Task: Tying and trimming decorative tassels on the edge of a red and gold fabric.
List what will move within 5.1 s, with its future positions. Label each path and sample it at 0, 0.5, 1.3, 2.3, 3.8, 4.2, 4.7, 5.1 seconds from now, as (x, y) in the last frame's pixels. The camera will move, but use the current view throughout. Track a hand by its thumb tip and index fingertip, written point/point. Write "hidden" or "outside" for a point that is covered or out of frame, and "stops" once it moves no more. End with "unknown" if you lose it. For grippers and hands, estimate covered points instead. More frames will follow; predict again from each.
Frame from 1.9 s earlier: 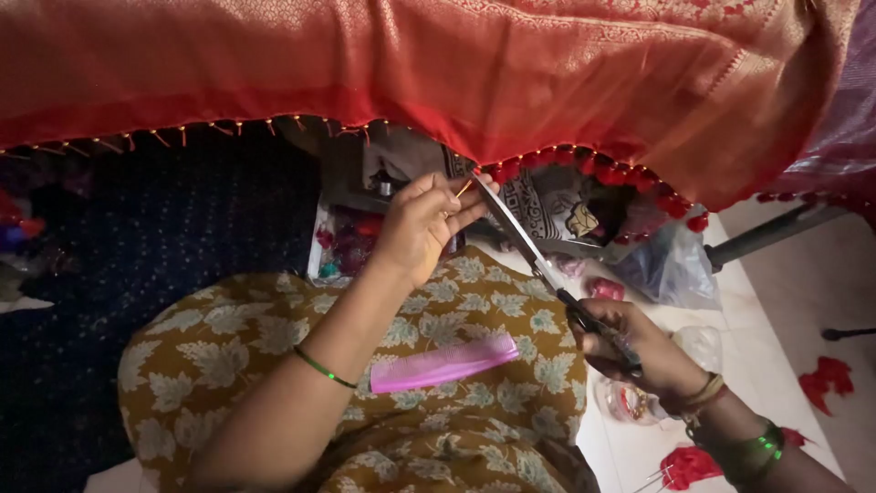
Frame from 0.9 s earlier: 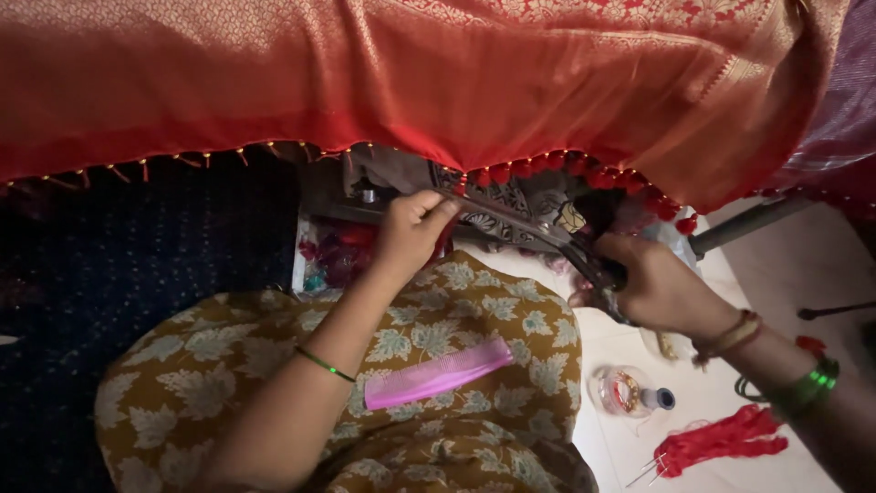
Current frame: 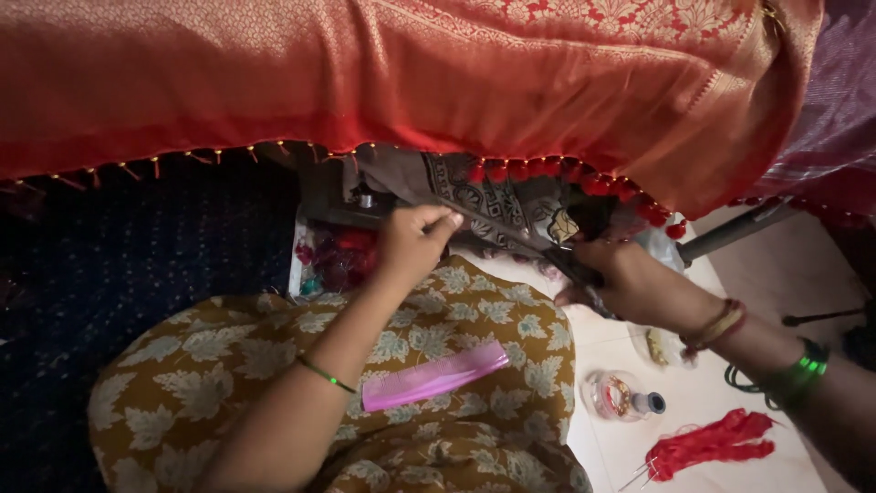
black-handled scissors: (547, 252) (507, 398) stops
red thread bundle: (417, 282) (372, 348) (368, 340) (516, 283) (548, 313) (487, 298) (498, 281) (494, 285)
red and gold fabric: (438, 75) (438, 75) (438, 75) (438, 75) (430, 110) (416, 104) (440, 122) (431, 123)
left hand: (457, 219)/(460, 217) (367, 402)/(382, 404) (269, 416)/(298, 416) (434, 326)/(404, 331) (433, 211)/(435, 214) (427, 209)/(428, 210) (455, 259)/(455, 254) (456, 265)/(455, 261)
right hand: (566, 297)/(575, 275) (555, 417)/(536, 399) (448, 269)/(435, 267) (684, 218)/(632, 218) (550, 259)/(545, 264) (490, 274)/(483, 261) (499, 260)/(482, 236) (504, 256)/(485, 238)

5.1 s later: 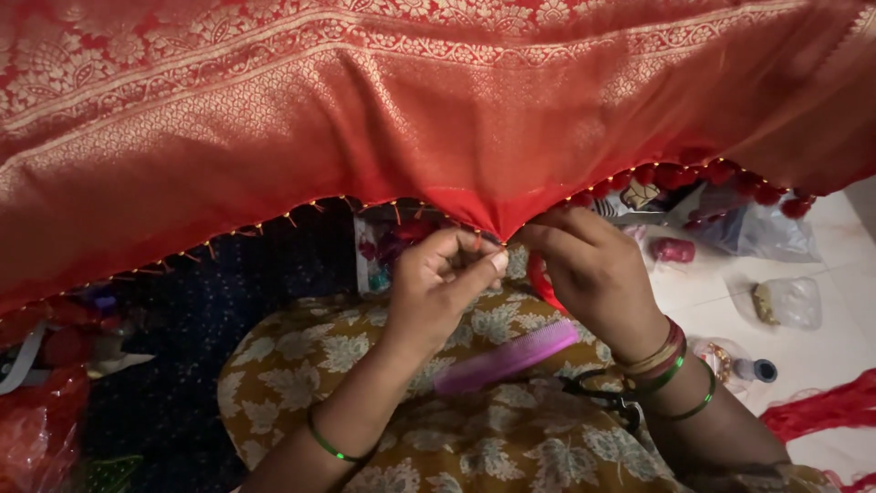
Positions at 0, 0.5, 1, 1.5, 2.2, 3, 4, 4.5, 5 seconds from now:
red thread bundle: (541, 283) (500, 262) (516, 279) (502, 261) (508, 279) (504, 275) (695, 115) (708, 136) (663, 257)
red and gold fabric: (458, 107) (456, 98) (482, 94) (470, 95) (443, 100) (454, 91) (451, 96) (453, 105) (452, 90)
left hand: (498, 261)/(497, 257) (489, 252)/(488, 250) (520, 245)/(535, 256) (496, 238)/(516, 245) (532, 238)/(552, 246) (525, 223)/(532, 251) (515, 244)/(531, 254) (500, 249)/(519, 255) (495, 251)/(502, 241)
right hand: (550, 250)/(525, 233) (523, 256)/(514, 245) (579, 252)/(584, 240) (544, 247)/(573, 264) (573, 236)/(580, 224) (578, 203)/(593, 207) outside unknown

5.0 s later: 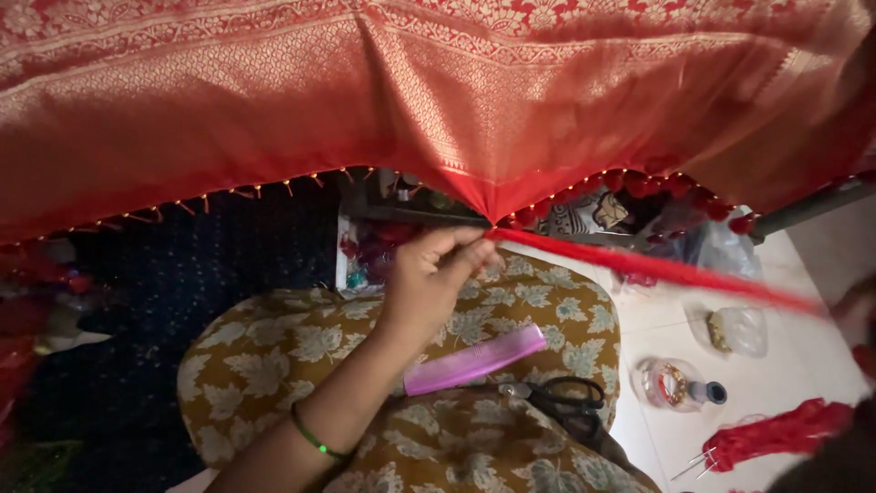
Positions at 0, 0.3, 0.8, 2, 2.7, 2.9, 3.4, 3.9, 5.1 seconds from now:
pink comb: (475, 360) (475, 360) (475, 360) (475, 360) (475, 360) (475, 360) (476, 355) (595, 225) (577, 263)
red thread bundle: (643, 267) (484, 314) (490, 240) (477, 284) (494, 248) (498, 272) (464, 239) (475, 265) (473, 237)
red and gold fabric: (458, 90) (463, 78) (471, 78) (471, 76) (493, 95) (493, 104) (474, 161) (489, 104) (466, 82)
left hand: (487, 247)/(494, 239) (480, 223)/(487, 215) (484, 243)/(492, 232) (481, 230)/(496, 234) (482, 228)/(484, 215) (507, 226)/(515, 235) (485, 201)/(495, 200) (484, 199)/(496, 207) (477, 203)/(486, 210)
right hand: (846, 419)/(827, 413) (519, 389)/(504, 404) (499, 209)/(487, 219) (480, 297)/(478, 324) (511, 234)/(495, 247) (520, 240)/(498, 253) (502, 377)/(475, 356) (572, 223)/(556, 209) (563, 272)/(552, 263)

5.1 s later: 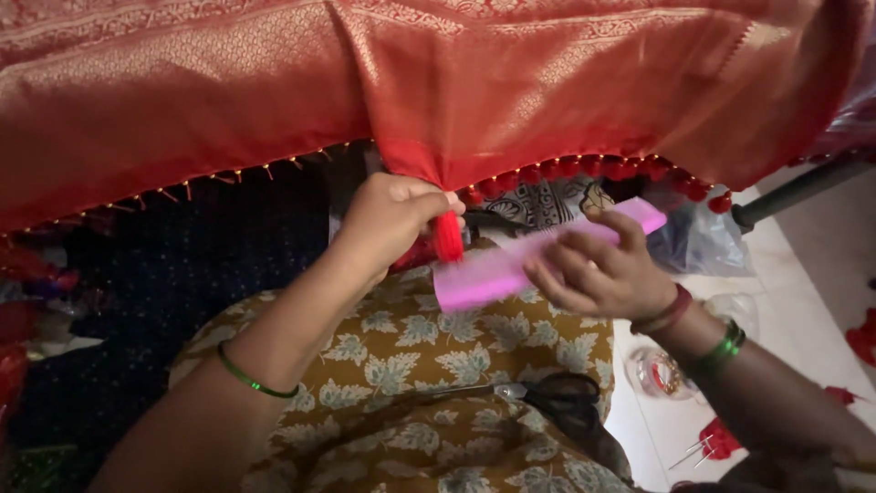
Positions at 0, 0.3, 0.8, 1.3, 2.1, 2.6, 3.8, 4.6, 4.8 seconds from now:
pink comb: (547, 256) (596, 261) (581, 251) (448, 356) stops
red thread bundle: (448, 236) (446, 243) (450, 257) (452, 215) (504, 233) (468, 228) (467, 236) stops
red and gold fabric: (431, 82) (441, 80) (429, 75) (435, 64) (453, 58) (450, 61) (457, 55) stops
left hand: (449, 201)/(459, 208) (458, 216)/(468, 211) (440, 205)/(453, 202) (454, 224)/(462, 222) (474, 209)/(488, 209) (469, 216)/(476, 215) stops
right hand: (538, 267)/(526, 258) (573, 244)/(592, 243) (551, 247)/(566, 249) (477, 206)/(471, 196) (530, 227)/(521, 228) outside outside outside (745, 66)/(753, 46)

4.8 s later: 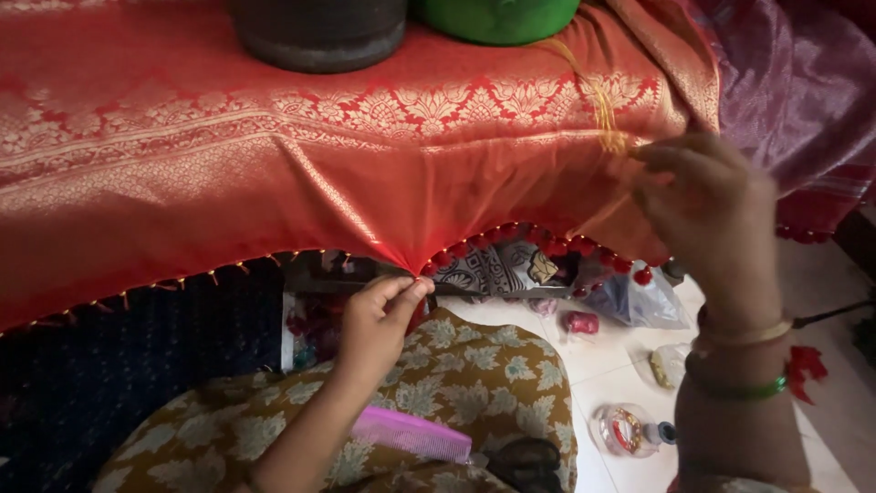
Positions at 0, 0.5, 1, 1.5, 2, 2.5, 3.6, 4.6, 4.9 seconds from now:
red thread bundle: (418, 312) (415, 316) (414, 318) (426, 327) (410, 303) (403, 348) (402, 312) hidden hidden
red and gold fabric: (397, 145) (393, 148) (390, 145) (396, 146) (366, 165) (358, 179) (345, 189) (329, 166) (324, 173)
bunch of gold threads: (600, 104) (603, 93) (597, 80) (567, 115) (586, 93) stops
single gold thread: hidden hidden hidden (466, 322) hidden hidden (417, 342) (361, 291) (372, 292)
left hand: (420, 286)/(427, 285) (420, 287)/(426, 284) (418, 287)/(423, 284) (435, 295)/(449, 297) (405, 286)/(420, 287) (409, 298)/(424, 294) (397, 291)/(413, 293) (381, 298)/(387, 282) (382, 308)/(377, 296)
right hand: (632, 167)/(634, 153) (679, 172)/(683, 170) (606, 123)/(610, 119) (481, 330)/(491, 348) (666, 312)/(646, 339) (422, 365)/(390, 314) (439, 354)/(434, 345) (358, 289)/(345, 278) (374, 269)/(376, 265)

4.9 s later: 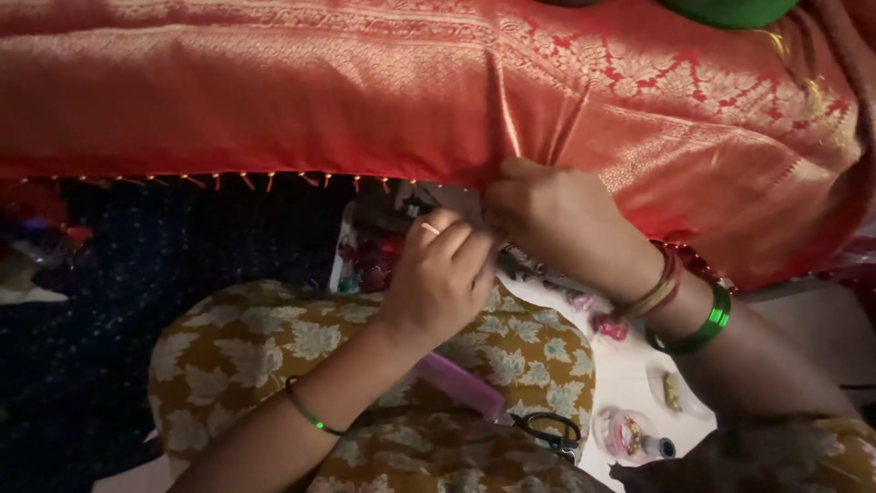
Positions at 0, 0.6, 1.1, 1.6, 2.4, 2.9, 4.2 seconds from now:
red thread bundle: hidden (484, 249) (466, 265) (446, 281) (488, 251) (479, 277) (485, 274)
red and gold fabric: (479, 99) (477, 104) (484, 95) (475, 106) (498, 99) (490, 112) (492, 111)
left hand: (493, 253)/(494, 239) (478, 254)/(481, 246) (476, 239)/(473, 244) (465, 251)/(471, 240) (481, 248)/(482, 241) (484, 247)/(475, 239) (463, 234)/(471, 239)
right hand: (496, 211)/(500, 208) (523, 275)/(514, 263) (482, 210)/(472, 197) (522, 269)/(508, 253) (519, 237)/(522, 227) (505, 245)/(499, 247) (499, 251)/(499, 249)

